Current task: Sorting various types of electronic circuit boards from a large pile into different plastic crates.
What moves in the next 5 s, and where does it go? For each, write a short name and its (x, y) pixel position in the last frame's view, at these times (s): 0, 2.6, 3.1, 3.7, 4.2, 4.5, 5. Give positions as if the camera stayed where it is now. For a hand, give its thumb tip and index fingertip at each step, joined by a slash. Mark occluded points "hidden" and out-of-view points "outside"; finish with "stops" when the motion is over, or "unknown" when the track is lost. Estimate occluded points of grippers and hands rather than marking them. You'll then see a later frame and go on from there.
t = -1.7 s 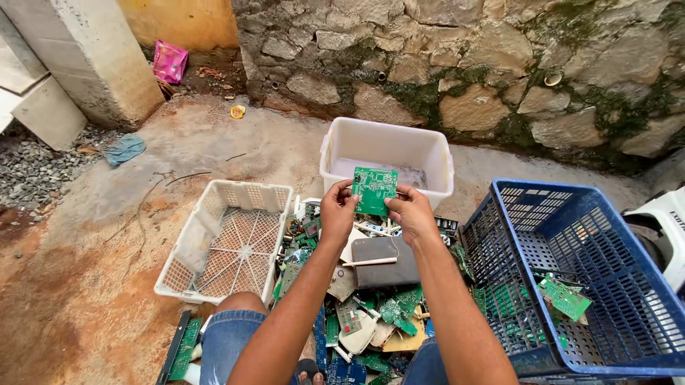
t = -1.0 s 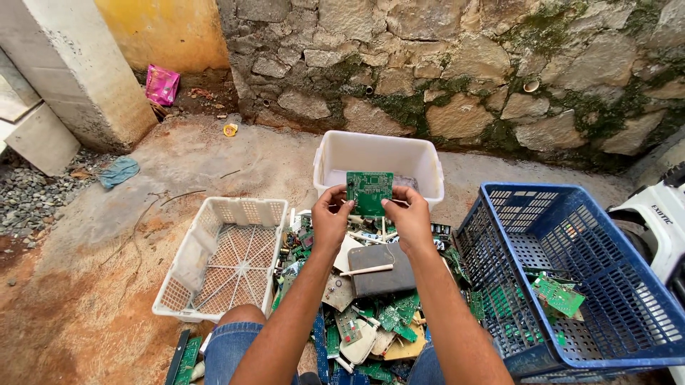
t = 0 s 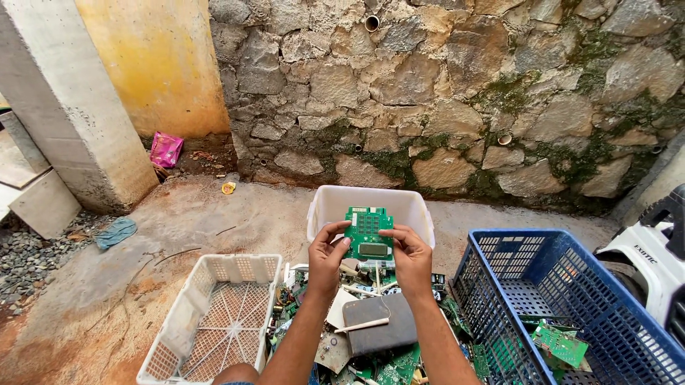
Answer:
green circuit board with display: (369, 233) (556, 336) stops
left hand: (348, 237)/(348, 222) outside outside (448, 382)/(452, 382) (447, 361)/(443, 346) (445, 371)/(443, 352) (442, 377)/(443, 356)
right hand: (389, 239)/(378, 233) (569, 344)/(579, 346) (565, 345)/(580, 341) (492, 301)/(490, 297) (455, 350)/(451, 340) stops

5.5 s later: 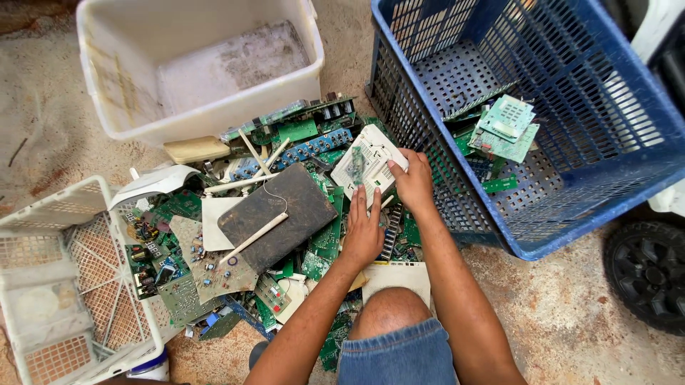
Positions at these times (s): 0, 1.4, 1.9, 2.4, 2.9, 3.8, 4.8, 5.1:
white router with antennas: (368, 165) (120, 217) outside outside outside outside outside (36, 317)
left hand: (381, 228)/(377, 188) (113, 273)/(44, 236) outside outside unknown
right hand: (392, 162)/(399, 151) (201, 207)/(215, 170) (147, 230)/(144, 164) (73, 319)/(13, 192) (49, 350)/outside outside outside (59, 301)/(53, 272)

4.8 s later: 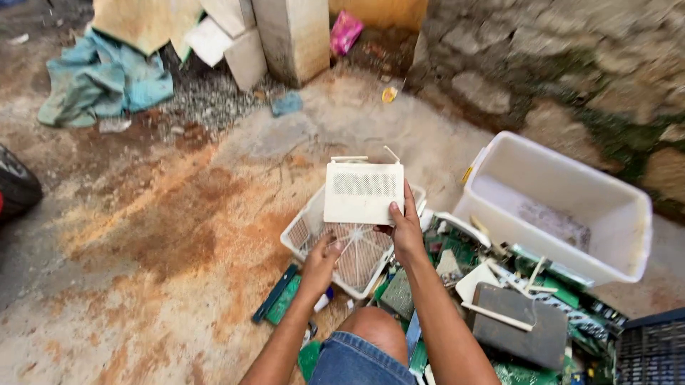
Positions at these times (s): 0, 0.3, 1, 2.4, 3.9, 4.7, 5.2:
white router with antennas: (364, 192) (356, 218) (355, 237) stops
dusty black router: (519, 326) (519, 326) (519, 326) (519, 326) (523, 303) (578, 276) (656, 234)
left hand: (340, 243)/(332, 234) (362, 317)/(363, 311) (372, 354)/(374, 352) (462, 254)/(462, 249) (491, 293)/(443, 278) (539, 261)/(517, 253) (598, 212)/(566, 186)
right hand: (394, 202)/(406, 181) (377, 225)/(385, 211) (368, 246)/(377, 232) (496, 270)/(499, 259) (561, 303)/(582, 309) (642, 295)/(643, 294) outside

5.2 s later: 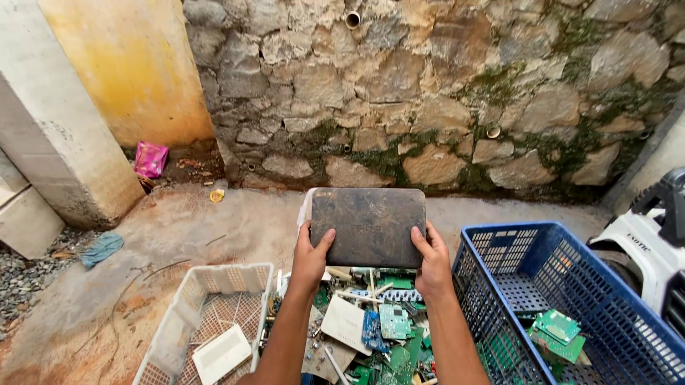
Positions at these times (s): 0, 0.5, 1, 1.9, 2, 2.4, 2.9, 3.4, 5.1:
dusty black router: (368, 227) (360, 225) (369, 224) (363, 215) (362, 215) (361, 217) (363, 206) (359, 216) (356, 241)
left hand: (337, 229)/(321, 220) (332, 229)/(314, 217) (365, 233)/(346, 207) (334, 240)/(327, 215) (333, 241)/(327, 215) (331, 239)/(325, 215) (338, 222)/(335, 208) (341, 224)/(336, 218) unknown
right hand: (414, 227)/(416, 215) (409, 223)/(409, 211) (387, 255)/(410, 234) (379, 265)/(365, 270) (379, 265)/(365, 270) (396, 269)/(405, 236) (395, 233)/(400, 215) (379, 233)/(383, 222) (369, 244)/(373, 246)

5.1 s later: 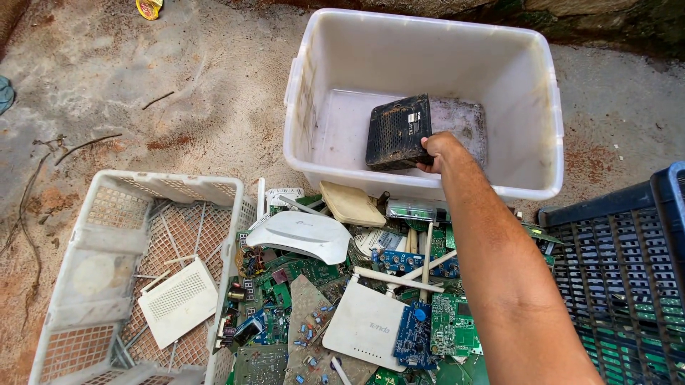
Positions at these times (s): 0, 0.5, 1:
right hand: (422, 141)/(427, 140) (414, 148)/(426, 145) (482, 175)/(495, 148)

